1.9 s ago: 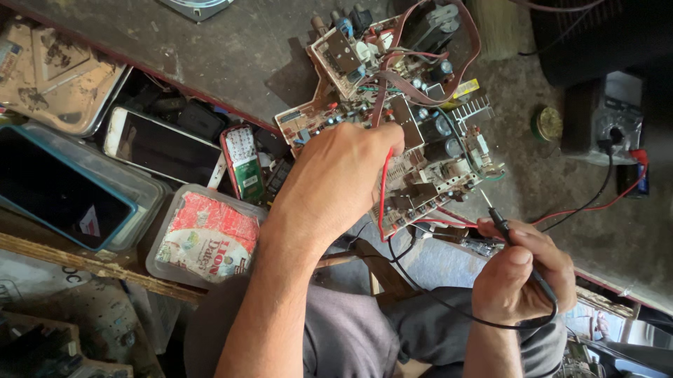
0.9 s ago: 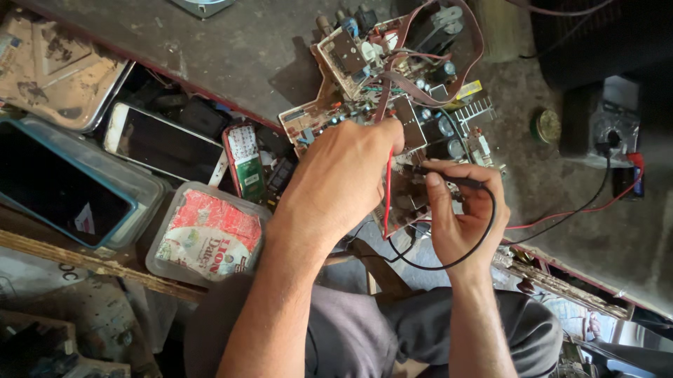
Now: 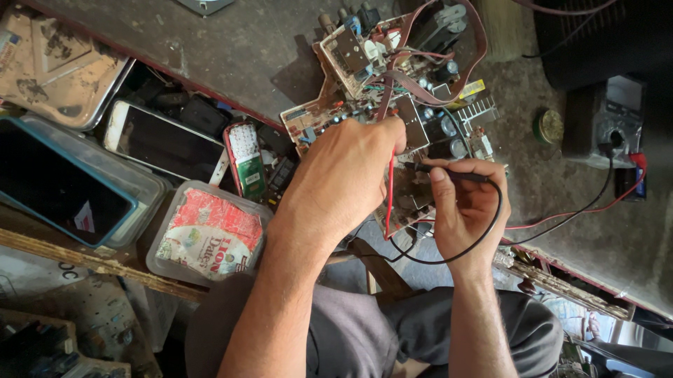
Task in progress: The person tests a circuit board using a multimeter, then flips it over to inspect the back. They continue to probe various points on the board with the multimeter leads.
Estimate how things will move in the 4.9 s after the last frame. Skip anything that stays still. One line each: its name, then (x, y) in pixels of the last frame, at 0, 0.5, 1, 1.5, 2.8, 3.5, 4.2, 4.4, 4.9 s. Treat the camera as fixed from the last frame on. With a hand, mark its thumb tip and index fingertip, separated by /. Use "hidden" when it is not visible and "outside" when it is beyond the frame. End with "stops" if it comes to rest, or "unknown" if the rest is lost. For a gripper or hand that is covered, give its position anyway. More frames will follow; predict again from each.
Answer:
left hand: (380, 161)/(390, 146) (380, 161)/(393, 148) (383, 157)/(393, 147) (383, 158)/(394, 145) (381, 162)/(393, 148) (385, 159)/(394, 148) (384, 159)/(394, 150) (391, 163)/(400, 152) (400, 163)/(402, 154)

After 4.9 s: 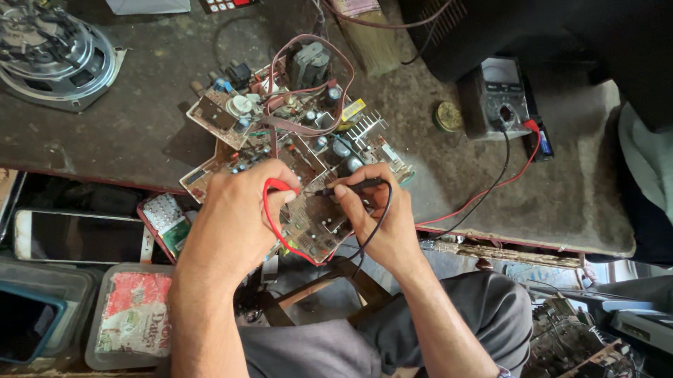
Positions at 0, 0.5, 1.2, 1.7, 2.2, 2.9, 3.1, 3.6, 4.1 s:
black multimeter probe: (350, 187) (361, 209) (311, 257) (295, 253) (295, 249) stops
left hand: (291, 193)/(290, 184) (286, 197)/(285, 184) (287, 187)/(285, 183) (284, 194)/(283, 184) (284, 193)/(281, 180) (283, 195)/(282, 179) (283, 196)/(282, 180) (282, 198)/(283, 179) (276, 200)/(282, 181)
right hand: (341, 191)/(353, 182) (365, 213)/(382, 212) (310, 270)/(315, 283) (293, 252)/(289, 263) (288, 252)/(288, 256) (291, 254)/(287, 249) (290, 254)/(283, 248) (296, 253)/(286, 249) (294, 256)/(286, 253)

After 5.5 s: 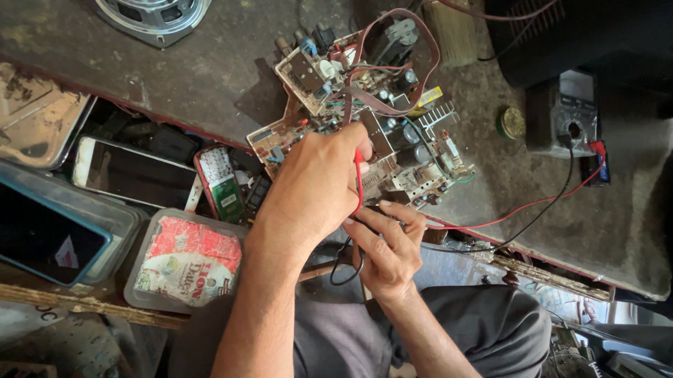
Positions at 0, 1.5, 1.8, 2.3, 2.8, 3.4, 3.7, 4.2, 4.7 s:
red multimeter probe: (359, 156) (358, 159) (368, 160) (506, 177) (486, 174) (473, 171) (469, 170) (462, 177) (577, 355)
black multimeter probe: (356, 220) (362, 221) (358, 229) (499, 260) (489, 234) (470, 216) (466, 213) (459, 217) (567, 307)
left hand: (350, 169)/(360, 155) (355, 171)/(361, 156) (358, 171)/(368, 154) (455, 175)/(459, 161) (444, 174)/(448, 162) (437, 176)/(438, 163) (436, 176)/(435, 164) (435, 176)/(430, 168) (541, 337)/(531, 298)
right hand: (350, 226)/(348, 221) (356, 224)/(354, 221) (351, 226)/(353, 218) (472, 272)/(487, 261) (471, 236)/(483, 232) (452, 214)/(466, 214) (451, 211)/(464, 211) (442, 212)/(452, 210) (547, 281)/(532, 263)

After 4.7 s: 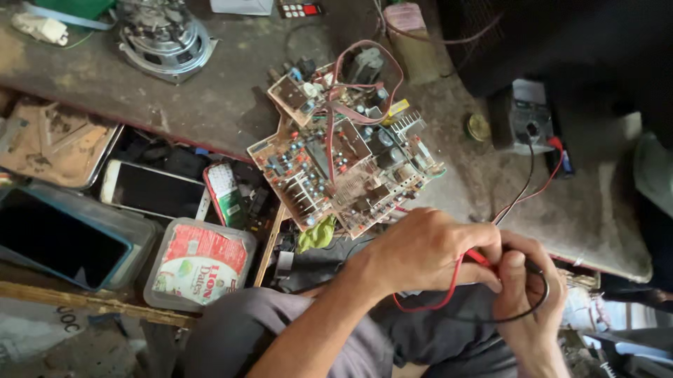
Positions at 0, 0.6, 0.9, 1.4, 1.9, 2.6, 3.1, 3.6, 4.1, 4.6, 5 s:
red multimeter probe: (478, 258) (492, 130) (496, 97) (499, 121) stops
black multimeter probe: (517, 258) (502, 193) (495, 166) (486, 128) (486, 128) (486, 128) (486, 128) hidden hidden hidden hidden
left hand: (501, 288)/(488, 256) (331, 118)/(299, 129) (341, 121)/(311, 129) (346, 119)/(320, 125) (340, 122)/(319, 126) (339, 121)/(313, 125) (340, 124)/(316, 129) (345, 130)/(322, 131) (352, 130)/(327, 128) (351, 130)/(329, 128) (347, 136)/(325, 134)
right hand: (511, 247)/(499, 235) (568, 237)/(565, 193) (526, 133)/(510, 98) (512, 212)/(528, 177) (520, 219)/(516, 213) (462, 266)/(479, 259) (467, 217)/(489, 203) (596, 132)/(589, 126) (565, 89)/(564, 90) (486, 164)/(493, 160) (421, 185)/(427, 159)

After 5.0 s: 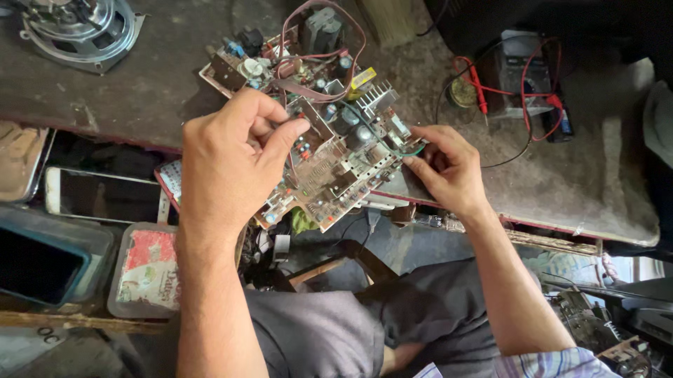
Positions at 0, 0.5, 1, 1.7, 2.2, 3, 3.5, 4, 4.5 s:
circuit board: (306, 125) (305, 126) (313, 119) (312, 118) (310, 119) (308, 119) (308, 120) (309, 119) (348, 122)
left hand: (302, 121)/(277, 121) (306, 138)/(291, 97) (320, 149)/(304, 101) (321, 151)/(302, 98) (319, 150)/(301, 100) (316, 147)/(300, 105) (315, 147)/(301, 105) (316, 146)/(301, 107) (373, 169)/(386, 142)
right hand: (409, 162)/(413, 134) (404, 153)/(408, 135) (406, 149)/(413, 136) (403, 153)/(409, 133) (403, 149)/(409, 133) (401, 149)/(408, 133) (401, 147)/(407, 133) (398, 148)/(405, 134) (444, 143)/(458, 168)

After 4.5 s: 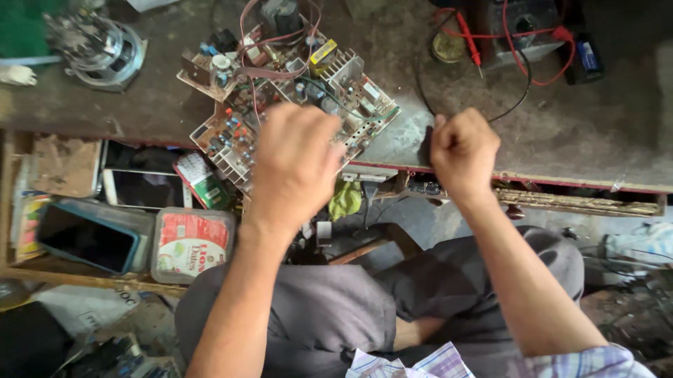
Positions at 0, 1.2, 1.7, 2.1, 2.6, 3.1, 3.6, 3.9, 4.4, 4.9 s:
circuit board: (289, 103) (312, 30) outside outside outside outside outside outside stops
left hand: (338, 147)/(334, 118) (279, 11)/outside outside outside outside outside outside outside outside outside
right hand: (436, 114)/(452, 139) (423, 130)/(435, 144) (419, 130)/(433, 145) (421, 128)/(436, 145) stops

